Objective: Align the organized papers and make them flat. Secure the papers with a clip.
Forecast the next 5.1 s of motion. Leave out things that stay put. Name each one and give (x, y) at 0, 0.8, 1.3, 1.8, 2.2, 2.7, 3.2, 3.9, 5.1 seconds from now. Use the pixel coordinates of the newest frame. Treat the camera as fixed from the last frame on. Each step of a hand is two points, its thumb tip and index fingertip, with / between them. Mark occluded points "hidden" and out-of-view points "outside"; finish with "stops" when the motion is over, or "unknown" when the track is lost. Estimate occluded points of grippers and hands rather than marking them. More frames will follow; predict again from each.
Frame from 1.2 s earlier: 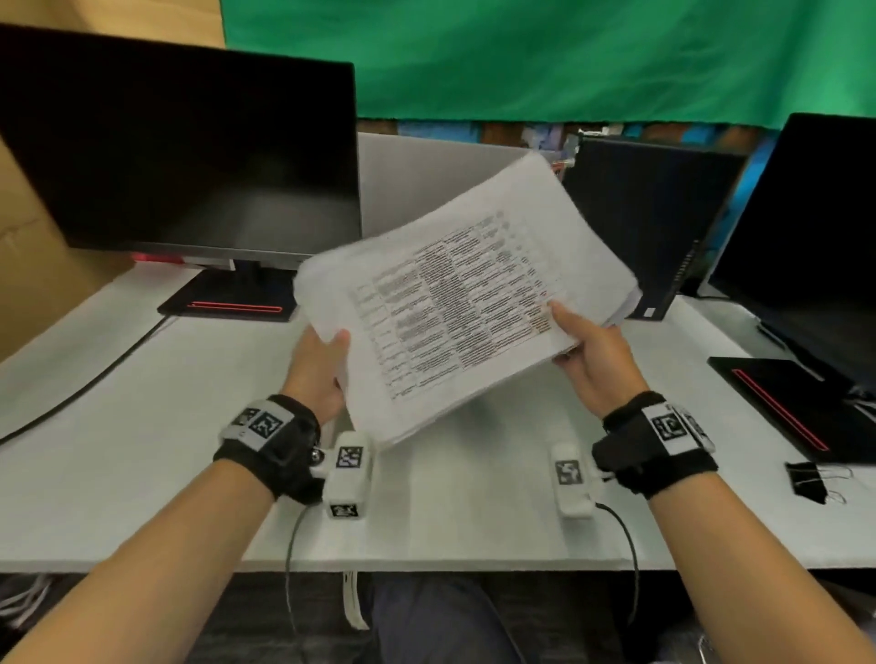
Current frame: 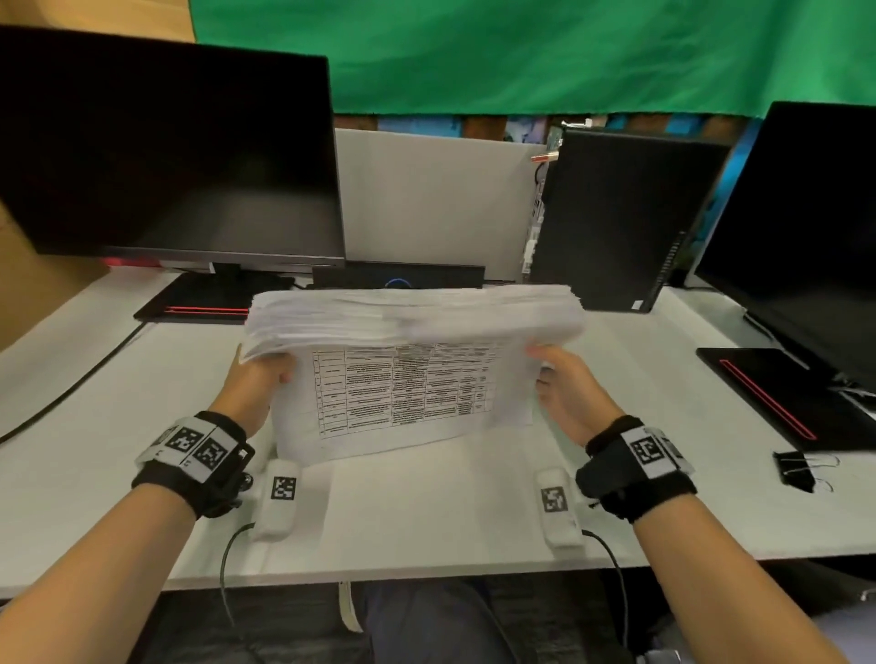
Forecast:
stack of printed papers: (408, 367) (396, 364) (429, 356) (433, 344) (436, 349) (436, 351) (441, 335) (459, 382) (526, 484)
black binder clip: (797, 471) (797, 471) (797, 471) (797, 471) (797, 471) (797, 471) (797, 471) (797, 471) (537, 287)
left hand: (301, 363)/(303, 340) (276, 364)/(289, 345) (302, 355)/(321, 311) (325, 355)/(330, 311) (310, 346)/(322, 307) (323, 341)/(328, 312) (320, 300)/(327, 294) (343, 365)/(343, 344) (437, 384)/(451, 374)
right hand: (524, 350)/(512, 333) (507, 336)/(501, 321) (533, 366)/(521, 338) (549, 376)/(529, 343) (554, 370)/(529, 339) (533, 373)/(522, 344) (532, 330)/(530, 309) (519, 391)/(510, 386) (544, 272)/(541, 263)

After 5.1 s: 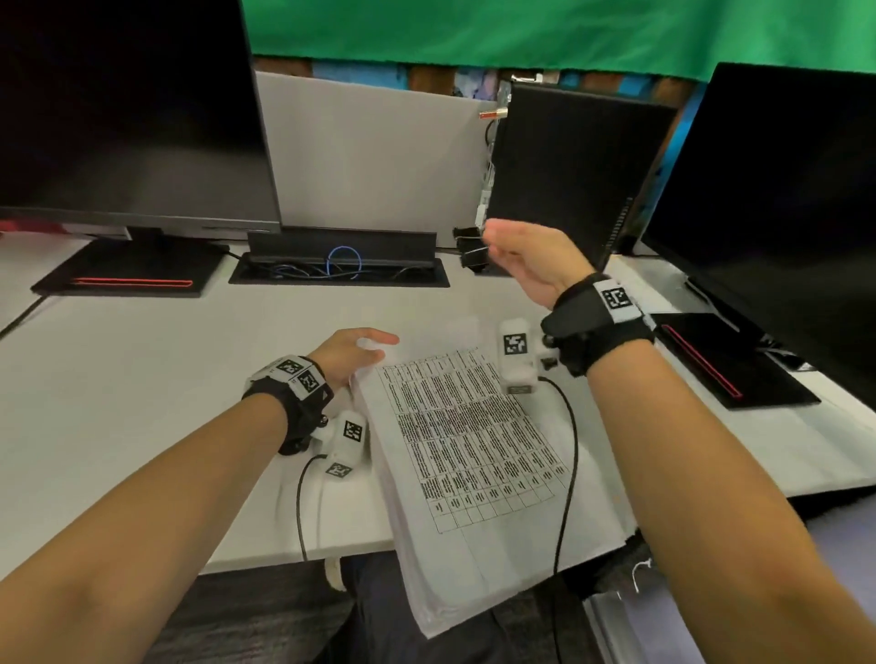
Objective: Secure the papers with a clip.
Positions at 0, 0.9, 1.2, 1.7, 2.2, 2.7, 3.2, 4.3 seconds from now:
stack of printed papers: (472, 452) (462, 464) (454, 469) (458, 469) (465, 436) (453, 289) (467, 296) (440, 275)
black binder clip: (471, 248) (418, 328) (389, 350) (389, 352) (486, 278) outside hidden outside
left hand: (381, 356)/(397, 344) (378, 350)/(396, 347) (395, 348)/(393, 360) (397, 353)/(395, 362) (384, 300)/(412, 278) (419, 160)/(479, 130) (418, 120)/(510, 80) (354, 26)/outside
right hand: (487, 235)/(484, 226) (442, 323)/(436, 311) (401, 320)/(398, 329) (405, 322)/(410, 339) (516, 254)/(506, 270) outside/(655, 44) outside (501, 259)/(492, 258)

